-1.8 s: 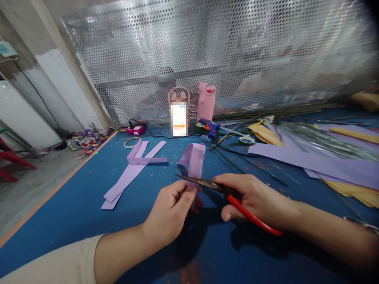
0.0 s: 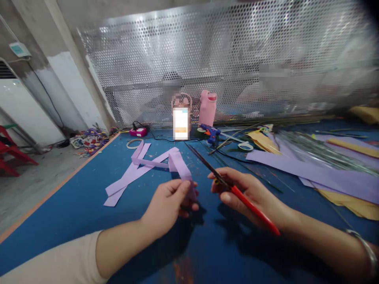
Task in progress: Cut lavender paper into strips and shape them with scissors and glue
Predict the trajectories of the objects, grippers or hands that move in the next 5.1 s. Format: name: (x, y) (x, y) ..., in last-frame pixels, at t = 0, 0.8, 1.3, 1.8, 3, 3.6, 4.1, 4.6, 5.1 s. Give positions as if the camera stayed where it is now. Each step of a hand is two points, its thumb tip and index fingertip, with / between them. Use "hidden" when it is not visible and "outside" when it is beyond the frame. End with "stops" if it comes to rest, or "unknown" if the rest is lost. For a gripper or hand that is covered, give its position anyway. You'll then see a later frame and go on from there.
red and yellow handled scissors: (228, 185) (226, 192) (227, 194) (227, 195) (223, 191) (223, 194) stops
fringed lavender paper strip: (179, 163) (180, 163) (186, 165) stops
left hand: (193, 179)/(197, 189) (192, 180)/(192, 188) (192, 180)/(190, 196) (193, 181)/(191, 198) (191, 181)/(191, 193) (191, 180)/(193, 195) (193, 182)/(194, 198) (193, 182)/(194, 194) (190, 179)/(193, 188)
right hand: (218, 196)/(209, 184) (216, 211)/(215, 199) (218, 217)/(216, 201) (220, 220)/(215, 202) (215, 214)/(210, 193) (215, 224)/(209, 194) (213, 212)/(210, 198) (212, 206)/(215, 201) (216, 226)/(206, 188)

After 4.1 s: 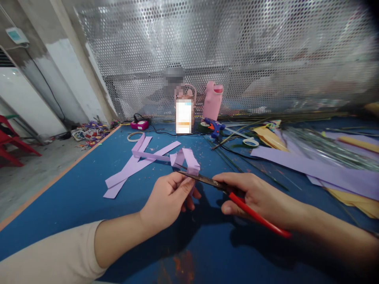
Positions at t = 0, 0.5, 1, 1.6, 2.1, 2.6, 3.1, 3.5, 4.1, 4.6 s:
left hand: (196, 176)/(196, 194) (196, 177)/(196, 189) (192, 173)/(196, 183) (196, 178)/(198, 193) (196, 177)/(197, 192) (195, 177)/(197, 189) (195, 179)/(199, 192) (195, 179)/(198, 194) (196, 179)/(198, 193) (195, 178)/(197, 188)
right hand: (216, 208)/(213, 194) (216, 202)/(218, 197) (219, 222)/(209, 183) (220, 219)/(212, 192) (214, 208)/(219, 200) (218, 220)/(214, 190) (218, 221)/(210, 188) (217, 217)/(211, 192) (215, 209)/(218, 200) (219, 223)/(212, 188)

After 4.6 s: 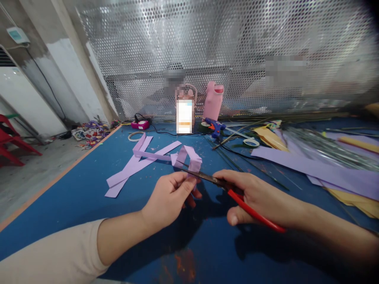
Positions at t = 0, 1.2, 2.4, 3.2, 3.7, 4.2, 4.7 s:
red and yellow handled scissors: (227, 188) (228, 190) (227, 189) (228, 187) (214, 177) (200, 168) (220, 156)
fringed lavender paper strip: (192, 157) (191, 157) (192, 156) (192, 155) (186, 155) (179, 162) (197, 158)
left hand: (196, 177)/(198, 187) (197, 175)/(197, 193) (196, 175)/(197, 192) (194, 176)/(196, 186) (190, 170)/(192, 179) (206, 189)/(204, 205) (198, 179)/(199, 185)
right hand: (220, 222)/(213, 188) (216, 206)/(219, 198) (219, 217)/(211, 190) (217, 200)/(215, 191) unknown

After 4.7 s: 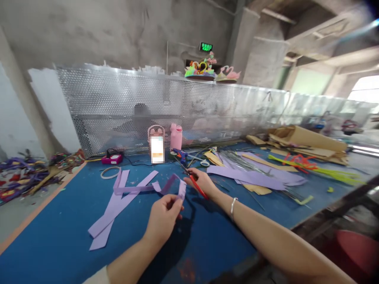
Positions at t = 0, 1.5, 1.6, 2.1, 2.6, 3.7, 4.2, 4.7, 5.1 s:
red and yellow handled scissors: (191, 178) (198, 184) (199, 180) (202, 176) (204, 174) (204, 180) (210, 188) (199, 197) (199, 196)
fringed lavender paper strip: (177, 183) (187, 202) (185, 199) (190, 187) (191, 182) (173, 182) (166, 179) (174, 179) (175, 180)
left hand: (183, 199)/(183, 204) (187, 208)/(183, 214) (186, 206)/(180, 212) (198, 200)/(197, 203) (201, 198)/(195, 206) (182, 188)/(181, 192) (171, 181)/(166, 188) (178, 185)/(174, 191) (182, 188)/(177, 195)
right hand: (184, 180)/(185, 175) (190, 190)/(188, 181) (191, 186)/(188, 181) (192, 178)/(190, 175) (193, 179)/(193, 173) (199, 182)/(194, 183) (211, 196)/(207, 199) (195, 212)/(195, 202) (194, 212)/(196, 203)

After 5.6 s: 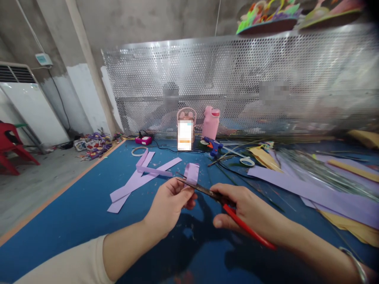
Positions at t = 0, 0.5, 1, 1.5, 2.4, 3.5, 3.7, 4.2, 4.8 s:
left hand: (197, 186)/(193, 190) (196, 188)/(191, 193) (196, 188)/(191, 192) (196, 186)/(191, 193) (197, 185)/(192, 193) (194, 184)/(191, 192) (192, 180)/(189, 188) (193, 184)/(191, 191) (193, 184)/(192, 193)
right hand: (208, 222)/(216, 207) (219, 228)/(213, 211) (209, 215)/(216, 209) (211, 212)/(217, 208) (214, 223)/(211, 206) (214, 218)/(213, 204) (223, 234)/(211, 198) (219, 227)/(213, 206) (217, 220)/(214, 208)

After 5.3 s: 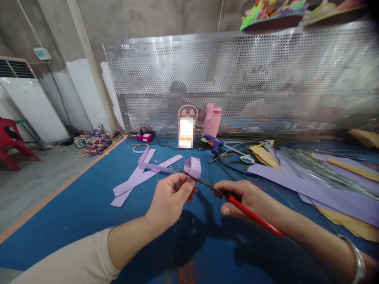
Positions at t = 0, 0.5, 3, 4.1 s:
red and yellow handled scissors: (227, 196) (269, 170) (248, 166) (242, 173)
fringed lavender paper strip: (192, 167) (186, 169) (156, 162) (156, 162)
folded lavender paper strip: (150, 166) (150, 166) (188, 186) (209, 181)
left hand: (195, 179)/(194, 189) (189, 179)/(188, 186) (172, 191)/(189, 175) (211, 176)/(199, 171)
right hand: (216, 212)/(215, 202) (266, 173)/(248, 170) (231, 162)/(234, 160) (230, 166)/(228, 173)

